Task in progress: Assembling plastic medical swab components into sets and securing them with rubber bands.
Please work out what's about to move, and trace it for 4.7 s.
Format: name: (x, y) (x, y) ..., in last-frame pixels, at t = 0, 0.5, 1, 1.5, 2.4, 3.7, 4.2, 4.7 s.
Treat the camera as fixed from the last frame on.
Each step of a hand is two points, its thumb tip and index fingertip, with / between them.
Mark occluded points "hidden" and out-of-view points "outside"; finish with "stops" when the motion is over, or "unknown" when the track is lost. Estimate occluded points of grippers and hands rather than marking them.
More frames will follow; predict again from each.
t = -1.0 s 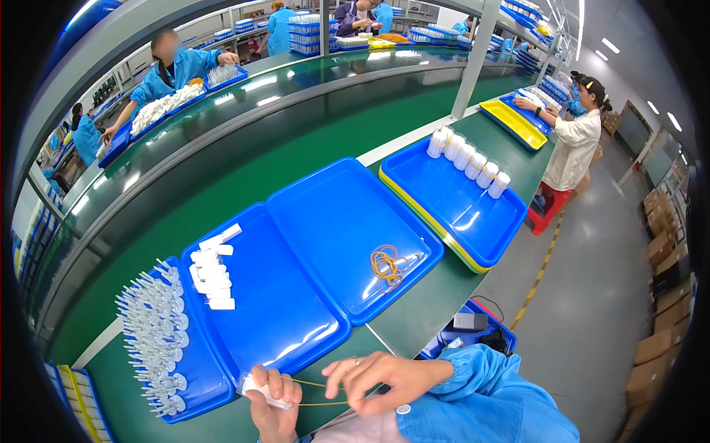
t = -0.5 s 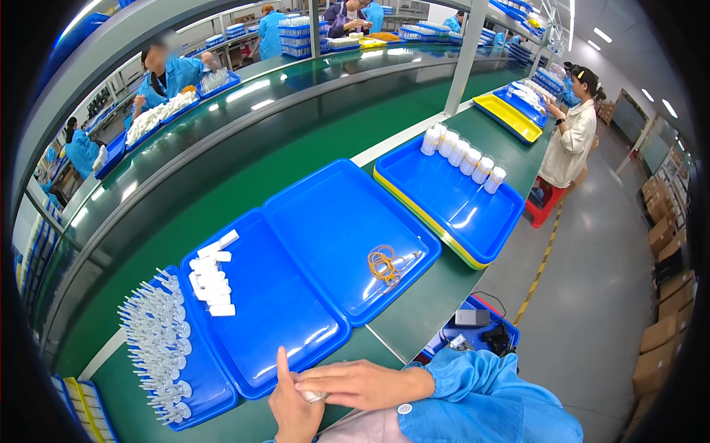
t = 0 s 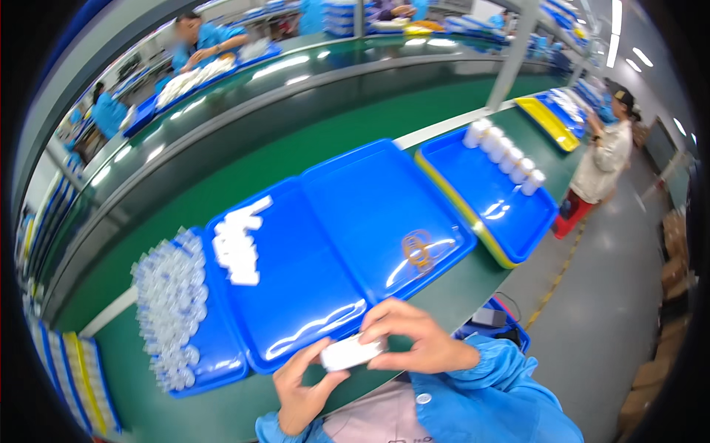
rubber-banded bundle of white swab tubes: (352, 352) (368, 356) (425, 225) (468, 138) stops
left hand: (349, 371)/(327, 342) (354, 377)/(335, 341) (319, 369)/(300, 334) (247, 367)/(235, 351) (214, 381)/(207, 372) (205, 398)/(197, 386) (218, 395)/(208, 384) (208, 364)/(204, 362)
right hand: (373, 365)/(362, 341) (380, 371)/(371, 352) (440, 236)/(445, 211) (470, 130)/(469, 120) outside unknown

